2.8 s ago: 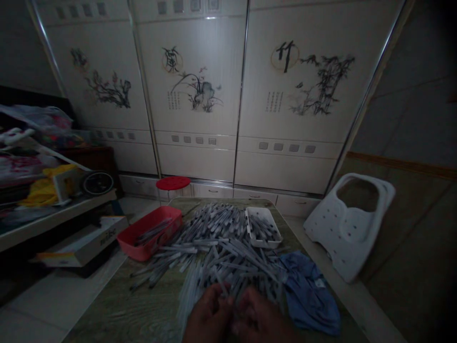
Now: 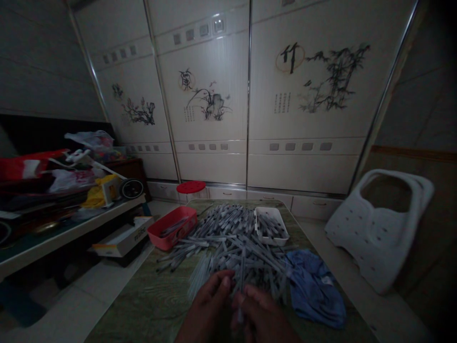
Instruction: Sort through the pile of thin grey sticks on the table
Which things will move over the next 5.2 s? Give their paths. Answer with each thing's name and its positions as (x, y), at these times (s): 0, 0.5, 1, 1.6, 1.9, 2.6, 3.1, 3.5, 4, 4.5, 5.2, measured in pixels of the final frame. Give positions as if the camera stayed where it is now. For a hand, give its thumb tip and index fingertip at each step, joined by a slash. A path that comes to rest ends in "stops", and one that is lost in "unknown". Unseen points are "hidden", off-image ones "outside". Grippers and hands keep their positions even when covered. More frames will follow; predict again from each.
thin grey stick: (241, 284) (216, 286) (189, 269) (198, 263) (203, 267) (212, 275) stops
left hand: (231, 280)/(235, 282) (213, 271)/(217, 278) (194, 261)/(196, 273) (204, 265)/(207, 267) (214, 292)/(223, 272) (213, 268)/(216, 273) stops
right hand: (236, 292)/(235, 312) (220, 301)/(219, 324) (229, 294)/(228, 310) (250, 268)/(249, 271) (236, 269)/(233, 298) (229, 277)/(229, 300) (231, 275)/(230, 298) (227, 278)/(228, 298) (228, 277)/(228, 292) (230, 274)/(228, 296) (231, 270)/(230, 289)

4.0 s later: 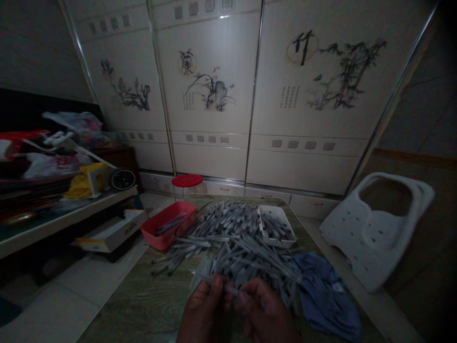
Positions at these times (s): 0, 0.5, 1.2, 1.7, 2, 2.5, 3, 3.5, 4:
thin grey stick: (221, 285) (222, 286) (223, 285) (207, 276) (193, 273) (228, 294) (234, 297) (248, 296) hidden
left hand: (223, 278)/(224, 285) (225, 278)/(227, 285) (226, 277)/(226, 284) (215, 271)/(216, 272) (204, 266)/(203, 273) (233, 282)/(234, 289) (242, 289)/(243, 296) (245, 300)/(251, 292) (199, 271)/(204, 274)
right hand: (241, 290)/(238, 304) (244, 285)/(238, 309) (246, 281)/(241, 301) (248, 292)/(252, 304) (285, 269)/(282, 279) (287, 265)/(283, 258) (275, 269)/(270, 273) (258, 303)/(256, 308) (265, 255)/(263, 255)

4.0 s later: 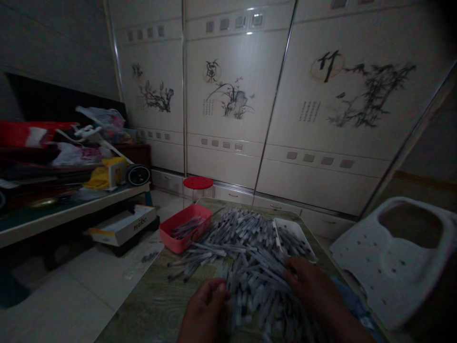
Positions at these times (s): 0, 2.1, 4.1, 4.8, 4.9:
thin grey stick: hidden (220, 294) (237, 293) stops
left hand: (225, 282)/(226, 285) (217, 276)/(220, 282) (240, 283)/(240, 290) stops
right hand: (289, 273)/(285, 272) (282, 294)/(274, 283) (268, 300)/(258, 322) (265, 298)/(259, 324) (263, 306)/(258, 321)

